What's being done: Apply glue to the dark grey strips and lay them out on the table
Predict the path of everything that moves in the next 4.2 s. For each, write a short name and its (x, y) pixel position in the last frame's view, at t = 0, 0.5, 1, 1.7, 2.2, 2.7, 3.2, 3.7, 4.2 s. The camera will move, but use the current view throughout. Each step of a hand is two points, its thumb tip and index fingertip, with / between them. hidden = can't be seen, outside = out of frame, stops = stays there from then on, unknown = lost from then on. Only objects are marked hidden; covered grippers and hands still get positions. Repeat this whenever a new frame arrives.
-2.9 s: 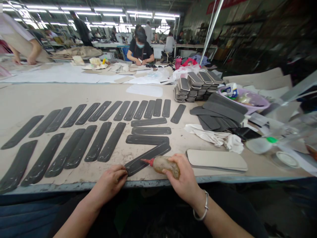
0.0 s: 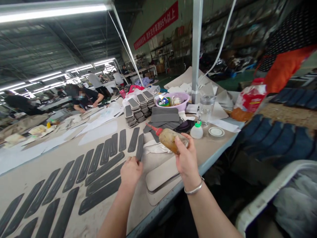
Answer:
glue bottle with red nozzle: (171, 139) (183, 135) (185, 135) (181, 136) (171, 140) (116, 204) outside outside (114, 220)
dark grey strip: hidden hidden hidden (162, 133) (150, 155) (102, 228) (106, 222) (107, 223) (106, 224)
left hand: (138, 162)/(137, 164) (145, 158)/(146, 159) (160, 134)/(157, 133) (159, 134)/(159, 136) (127, 183)/(131, 181) outside outside outside outside
right hand: (178, 138)/(183, 135) (191, 134)/(195, 133) (193, 133)/(196, 133) (188, 133)/(191, 133) (177, 139)/(183, 136) (118, 204)/(127, 186) outside outside (120, 222)/(117, 214)

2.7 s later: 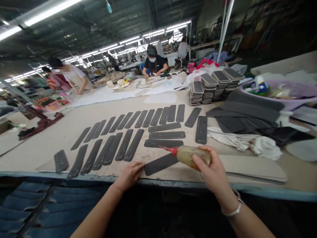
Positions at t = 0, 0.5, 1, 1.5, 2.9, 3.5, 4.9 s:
glue bottle with red nozzle: (191, 157) (163, 172) (166, 171) (185, 166) (194, 163) (161, 178) (193, 165)
left hand: (140, 170)/(146, 166) (145, 178)/(150, 177) (145, 177)/(149, 177) (146, 177)/(149, 177) (144, 176)/(148, 177) (145, 176)/(148, 178) (147, 175)/(148, 177)
right hand: (196, 158)/(201, 150) (168, 176)/(168, 169) (171, 176)/(169, 170) (189, 170)/(189, 164) (196, 165)/(200, 161) (167, 181)/(166, 176) (196, 167)/(199, 163)

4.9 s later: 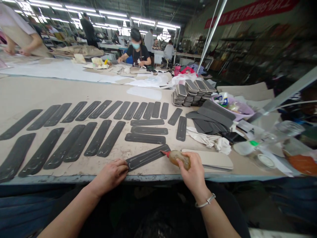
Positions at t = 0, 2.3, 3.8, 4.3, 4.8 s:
glue bottle with red nozzle: (177, 158) hidden (241, 147) (259, 154) (252, 152)

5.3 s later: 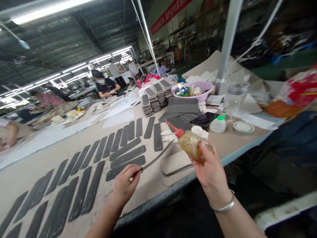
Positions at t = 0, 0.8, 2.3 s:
glue bottle with red nozzle: (193, 145) (121, 206) (121, 206)
dark grey strip: (158, 155) (130, 187) (131, 187)
left hand: (139, 173)/(141, 172) (105, 217)/(110, 210) (105, 217)/(110, 212)
right hand: (202, 144)/(205, 141) (125, 208)/(125, 198) (126, 210)/(123, 201)

